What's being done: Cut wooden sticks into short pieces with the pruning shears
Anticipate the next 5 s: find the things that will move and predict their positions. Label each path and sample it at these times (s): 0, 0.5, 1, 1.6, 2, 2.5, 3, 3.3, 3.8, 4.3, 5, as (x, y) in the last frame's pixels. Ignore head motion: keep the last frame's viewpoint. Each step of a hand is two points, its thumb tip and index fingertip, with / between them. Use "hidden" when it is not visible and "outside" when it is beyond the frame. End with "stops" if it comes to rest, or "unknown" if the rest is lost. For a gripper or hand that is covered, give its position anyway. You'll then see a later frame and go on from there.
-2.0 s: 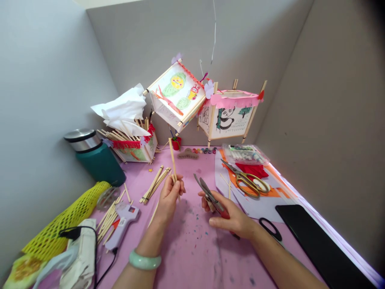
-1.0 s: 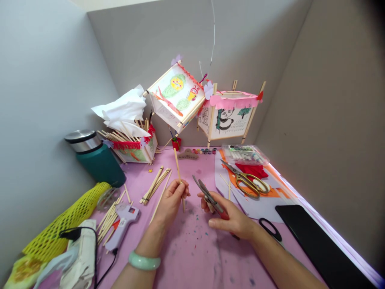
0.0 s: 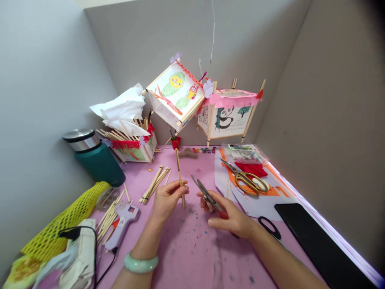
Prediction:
red-handled pruning shears: (212, 201) (211, 202) (215, 192) (210, 194) (206, 192) (206, 193) (205, 193) (206, 194) (208, 192) (218, 187) (206, 199)
wooden stick: (180, 180) (183, 179) (183, 179) (183, 179) (184, 178) (184, 178) (184, 179) (186, 179) (191, 173) (203, 167) (194, 177)
left hand: (187, 187)/(187, 182) (187, 185)/(188, 183) (188, 186)/(189, 183) (188, 186)/(191, 183) (188, 186)/(191, 185) (189, 188)/(192, 185) (189, 187)/(192, 185) (189, 189)/(193, 186) (190, 189)/(191, 187) (168, 184)/(170, 184) (187, 186)/(190, 184)
right hand: (209, 225)/(199, 197) (209, 225)/(198, 197) (217, 207)/(209, 187) (219, 202)/(205, 186) (215, 199)/(201, 184) (215, 199)/(202, 186) (213, 199)/(201, 187) (214, 201)/(202, 189) (219, 199)/(204, 184) (220, 197)/(212, 180) (211, 212)/(200, 195)

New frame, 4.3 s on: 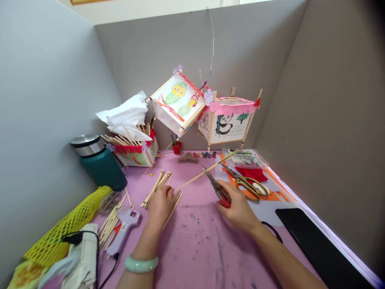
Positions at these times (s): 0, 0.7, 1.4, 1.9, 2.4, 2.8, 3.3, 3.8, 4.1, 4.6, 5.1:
red-handled pruning shears: (219, 191) (208, 203) stops
wooden stick: (205, 172) (195, 182) (193, 183) stops
left hand: (170, 189)/(171, 189) (189, 190)/(192, 188) (189, 191)/(191, 192) (190, 191)/(192, 203) (190, 191)/(193, 197) (190, 191)/(193, 199) (190, 191)/(193, 198) (190, 192)/(192, 193) (189, 192)/(192, 200) (190, 192)/(192, 203) (191, 192)/(191, 204)
right hand: (221, 202)/(214, 185) (213, 217)/(202, 200) (213, 216)/(201, 203) (214, 218)/(200, 198) (214, 217)/(202, 205) (214, 218)/(200, 198) (216, 220)/(199, 199) (213, 217)/(200, 201) (213, 220)/(201, 199) stops

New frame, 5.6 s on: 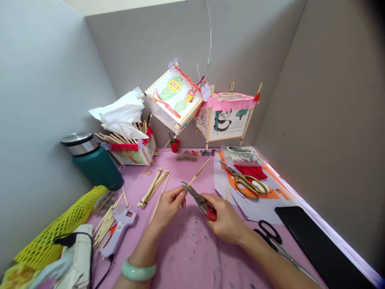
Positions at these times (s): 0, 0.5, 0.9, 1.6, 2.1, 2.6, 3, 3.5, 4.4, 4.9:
red-handled pruning shears: (205, 205) (210, 200) (212, 203) (218, 202) (218, 205) (216, 209) (207, 204) (201, 209) stops
wooden stick: (189, 183) (189, 181) (189, 183) (178, 183) (183, 185) (183, 184) (184, 188) (180, 188) stops
left hand: (187, 191)/(187, 203) (184, 189)/(186, 185) (185, 190)/(186, 187) (179, 184)/(181, 183) (183, 187)/(185, 185) (182, 186)/(185, 185) (185, 189)/(187, 190) (181, 189)/(185, 189) (181, 190)/(184, 194) (180, 188)/(184, 191)
right hand: (211, 218)/(197, 201) (210, 212)/(201, 192) (208, 217)/(200, 199) (213, 203)/(201, 193) (221, 192)/(211, 188) (216, 202)/(205, 192) (202, 215)/(200, 189) (206, 221)/(195, 196) (206, 221)/(195, 201) (208, 218)/(196, 205)

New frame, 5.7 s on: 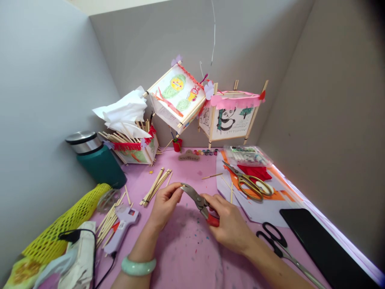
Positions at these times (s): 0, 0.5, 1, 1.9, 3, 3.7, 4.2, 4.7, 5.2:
red-handled pruning shears: (206, 210) (206, 209) (214, 199) (209, 201) stops
wooden stick: (181, 188) (181, 188) (165, 180) hidden (159, 193) (161, 190) (165, 203) (142, 185) (165, 187)
wooden stick: (169, 181) (169, 181) (168, 182) (166, 185) (167, 195) (171, 188) (169, 199) (159, 186) (161, 170)
left hand: (183, 188)/(186, 187) (183, 189)/(187, 191) (171, 182)/(176, 185) (161, 195)/(159, 198) (172, 190)/(171, 187) (176, 192)/(174, 187) (173, 188)/(178, 187) (157, 177)/(159, 175) (169, 180)/(169, 183)
right hand: (209, 218)/(198, 197) (213, 219)/(199, 200) (214, 210)/(206, 192) (212, 213)/(205, 193) stops

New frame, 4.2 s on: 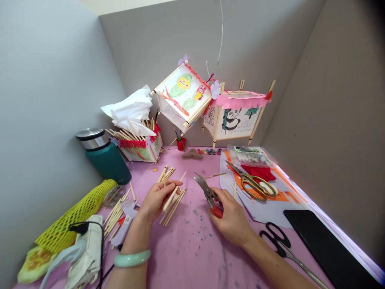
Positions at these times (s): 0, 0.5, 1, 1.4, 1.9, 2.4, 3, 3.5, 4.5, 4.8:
wooden stick: (170, 199) (148, 182) (170, 184) (162, 190) (180, 197) (185, 200) (189, 198) stops
wooden stick: (174, 195) (164, 182) (166, 167) (155, 168) (177, 181) (185, 182) (191, 181) (192, 180) (188, 180) (188, 180)
left hand: (178, 185)/(182, 184) (163, 174)/(164, 173) (174, 177)/(174, 180) (164, 173)/(168, 172) (185, 182)/(189, 184) (192, 185)/(195, 187) (191, 186)/(198, 189) (192, 185)/(200, 187) (195, 187)/(196, 189) (193, 185)/(197, 189)

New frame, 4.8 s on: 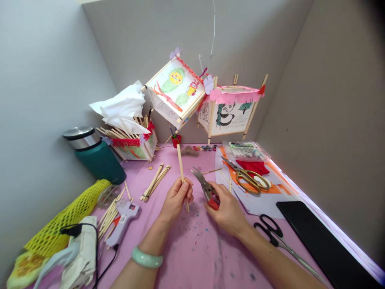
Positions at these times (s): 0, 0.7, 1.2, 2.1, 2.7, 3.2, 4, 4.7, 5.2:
red-handled pruning shears: (209, 193) (221, 189) (218, 201) (217, 201) (217, 200) (216, 199) (205, 198) stops
wooden stick: (182, 177) (185, 177) (192, 179) (193, 181) (194, 180) (196, 177) (190, 176) stops
left hand: (189, 182)/(192, 186) (189, 182)/(195, 187) (194, 187)/(196, 197) (195, 189)/(194, 202) (195, 189)/(194, 203) (197, 190)/(196, 191) (184, 187)/(185, 182) (185, 187)/(187, 186) (184, 188)/(187, 184)
right hand: (210, 203)/(205, 185) (220, 200)/(213, 179) (226, 211)/(211, 191) (229, 207)/(212, 195) (232, 206)/(213, 193) (228, 209)/(211, 197) (211, 211)/(197, 196) (213, 213)/(198, 193) (214, 213)/(198, 200)

